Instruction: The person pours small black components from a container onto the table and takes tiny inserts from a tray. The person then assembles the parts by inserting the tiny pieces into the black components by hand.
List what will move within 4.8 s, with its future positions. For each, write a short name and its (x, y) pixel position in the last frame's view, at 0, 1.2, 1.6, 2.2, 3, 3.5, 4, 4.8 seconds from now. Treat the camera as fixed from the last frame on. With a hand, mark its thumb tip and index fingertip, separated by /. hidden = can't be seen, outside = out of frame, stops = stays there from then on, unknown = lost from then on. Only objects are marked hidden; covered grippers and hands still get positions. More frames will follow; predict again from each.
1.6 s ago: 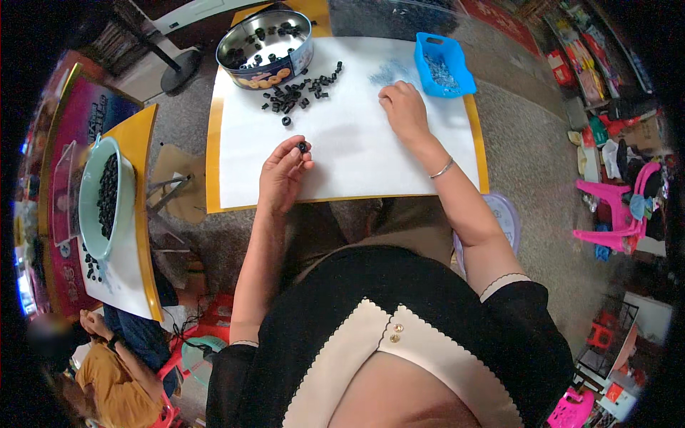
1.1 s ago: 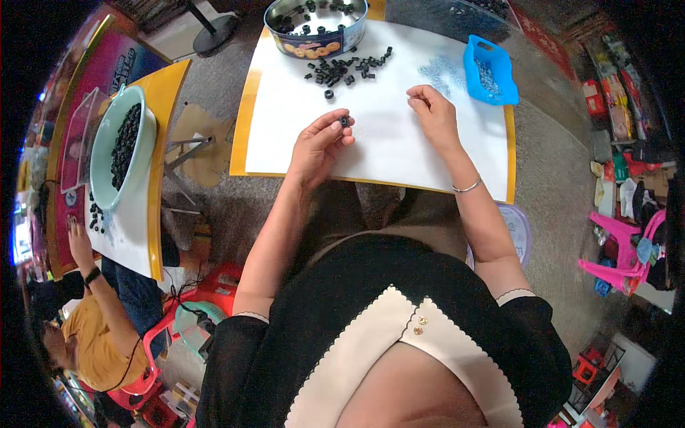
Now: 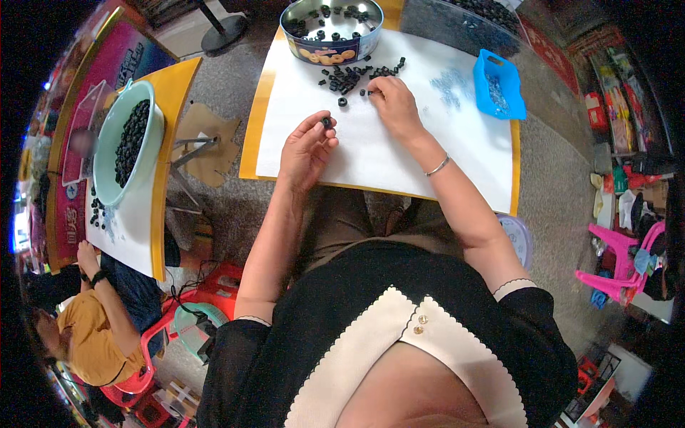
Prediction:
black plastic cap: (326, 122) (362, 137) (366, 141) (364, 149) (364, 153) (379, 145) outside hidden
small black plastic plug: (370, 93) (383, 135) (377, 141) hidden hidden hidden hidden hidden
left hand: (318, 123)/(326, 113) (353, 137)/(361, 125) (361, 144)/(368, 132) (358, 146)/(364, 136) (361, 145)/(373, 145) (370, 135)/(382, 136) (359, 126)/(361, 124) (299, 45)/(280, 46)
right hand: (374, 94)/(373, 90) (391, 139)/(382, 128) (383, 146)/(381, 137) (377, 154)/(378, 146) (389, 158)/(386, 145) (385, 154)/(384, 137) outside (367, 27)/(373, 37)

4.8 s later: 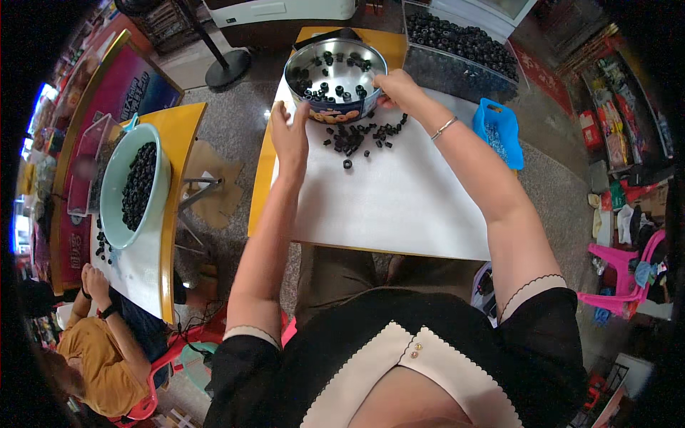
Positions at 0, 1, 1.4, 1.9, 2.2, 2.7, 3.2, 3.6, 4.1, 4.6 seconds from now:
round blue cookie tin: (336, 80) (405, 85) (410, 84) (394, 82) (385, 80) (383, 76) (384, 76) (389, 75) (398, 75) (406, 77)
left hand: (303, 103)/(283, 100) (343, 109)/(330, 97) (360, 111)/(341, 95) (376, 110)/(350, 89) (379, 111)/(351, 93) stops
right hand: (368, 79)/(373, 88) (432, 81)/(458, 58) (425, 86)/(453, 53) (403, 91)/(429, 54) (391, 101)/(411, 59) (389, 104)/(405, 63) (395, 107)/(407, 66) (400, 108)/(409, 68) (408, 110)/(419, 71) (419, 112)/(430, 74)

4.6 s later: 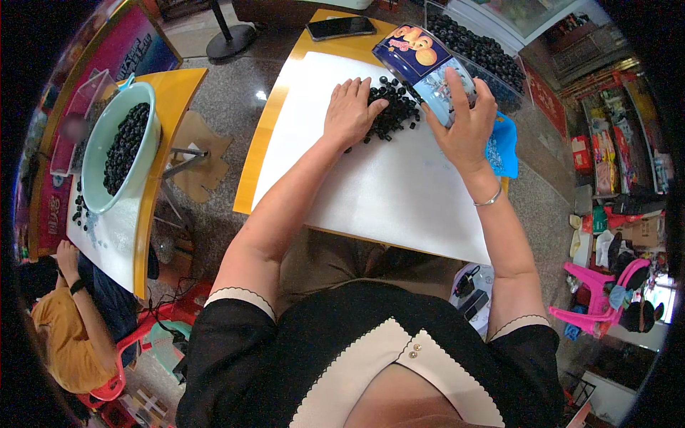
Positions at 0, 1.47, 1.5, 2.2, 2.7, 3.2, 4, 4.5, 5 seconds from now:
round blue cookie tin: (425, 70) (470, 80) (474, 79) (326, 43) (310, 42) (317, 45) (326, 47) stops
black plastic cap: hidden (429, 118) (429, 118) (429, 118) (429, 118) (429, 118) (407, 161) (389, 193) (417, 217)
left hand: (385, 101)/(365, 78) (327, 69)/(334, 65) (322, 68)/(331, 64) (286, 55)/(294, 61) (278, 39)/(273, 52) (291, 37)/(277, 52) (423, 112)/(422, 109) (383, 190)/(382, 181) (406, 209)/(412, 201)
right hand: (429, 106)/(450, 71) (514, 100)/(526, 90) (519, 101)/(525, 92) (411, 45)/(404, 38) (441, 197)/(432, 193) (437, 211)/(430, 206) (454, 239)/(451, 233) (450, 166)/(449, 165) (425, 218)/(424, 212)

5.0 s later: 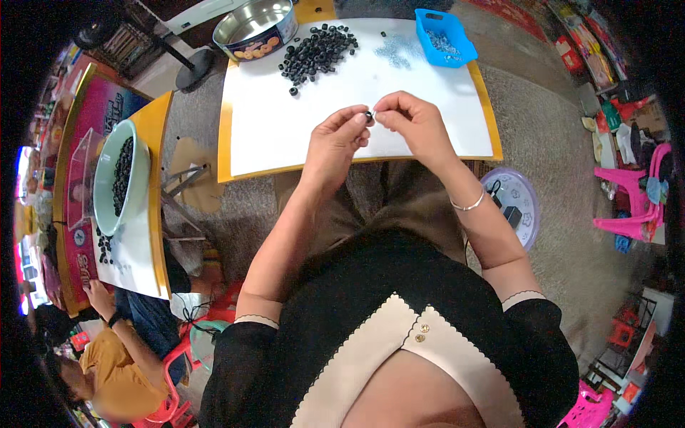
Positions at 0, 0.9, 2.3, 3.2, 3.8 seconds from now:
black plastic cap: (368, 116) (304, 110) (336, 119) (331, 121) (352, 138)
left hand: (360, 116)/(367, 109) (298, 111)/(310, 106) (330, 120)/(337, 111) (330, 121)/(335, 113) (352, 129)/(368, 134)
right hand: (381, 116)/(378, 112) (327, 83)/(329, 77) (352, 117)/(349, 114) (341, 122)/(346, 117) (354, 143)/(357, 132)

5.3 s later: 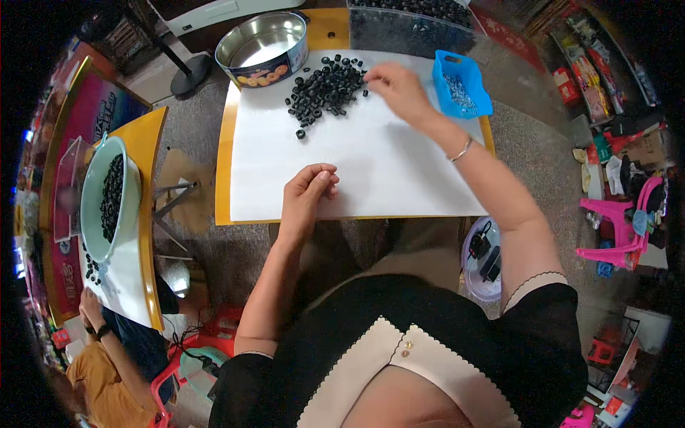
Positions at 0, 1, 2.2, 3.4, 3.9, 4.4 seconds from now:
black plastic cap: (364, 77) (360, 157) (343, 157) stops
small black plastic plug: hidden hidden hidden hidden (313, 121) (324, 113)
left hand: (326, 172)/(335, 170) (352, 160)/(362, 150) (338, 160)/(346, 149) (330, 159)/(344, 149) stops
right hand: (372, 82)/(371, 78) (369, 168)/(369, 156) (390, 124)/(390, 117) (322, 114)/(320, 107) (322, 120)/(319, 118) (328, 119)/(326, 113)

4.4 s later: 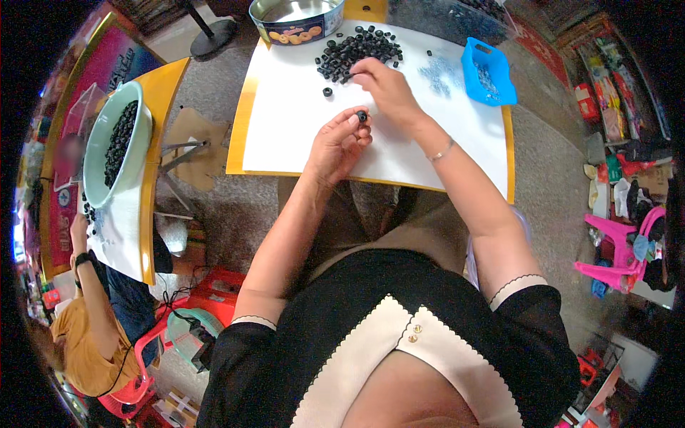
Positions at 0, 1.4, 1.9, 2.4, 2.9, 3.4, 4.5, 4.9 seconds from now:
black plastic cap: (362, 116) (372, 128) (380, 144) (387, 137) (390, 140) (392, 137) (383, 140) (392, 141)
small black plastic plug: (351, 75) (378, 129) hidden hidden hidden (400, 139) hidden hidden
left hand: (353, 117)/(366, 109) (369, 131)/(377, 122) (374, 139)/(390, 145) (380, 131)/(393, 140) (381, 132)/(395, 130) (385, 135)/(391, 129) (382, 129)/(394, 138) (390, 133)/(400, 140)
right hand: (354, 81)/(352, 75) (386, 136)/(386, 131) (380, 151)/(381, 138) (388, 145)/(382, 132) (396, 147)/(393, 135) (407, 144)/(405, 135) (398, 159)/(398, 144) (395, 155)/(396, 136)

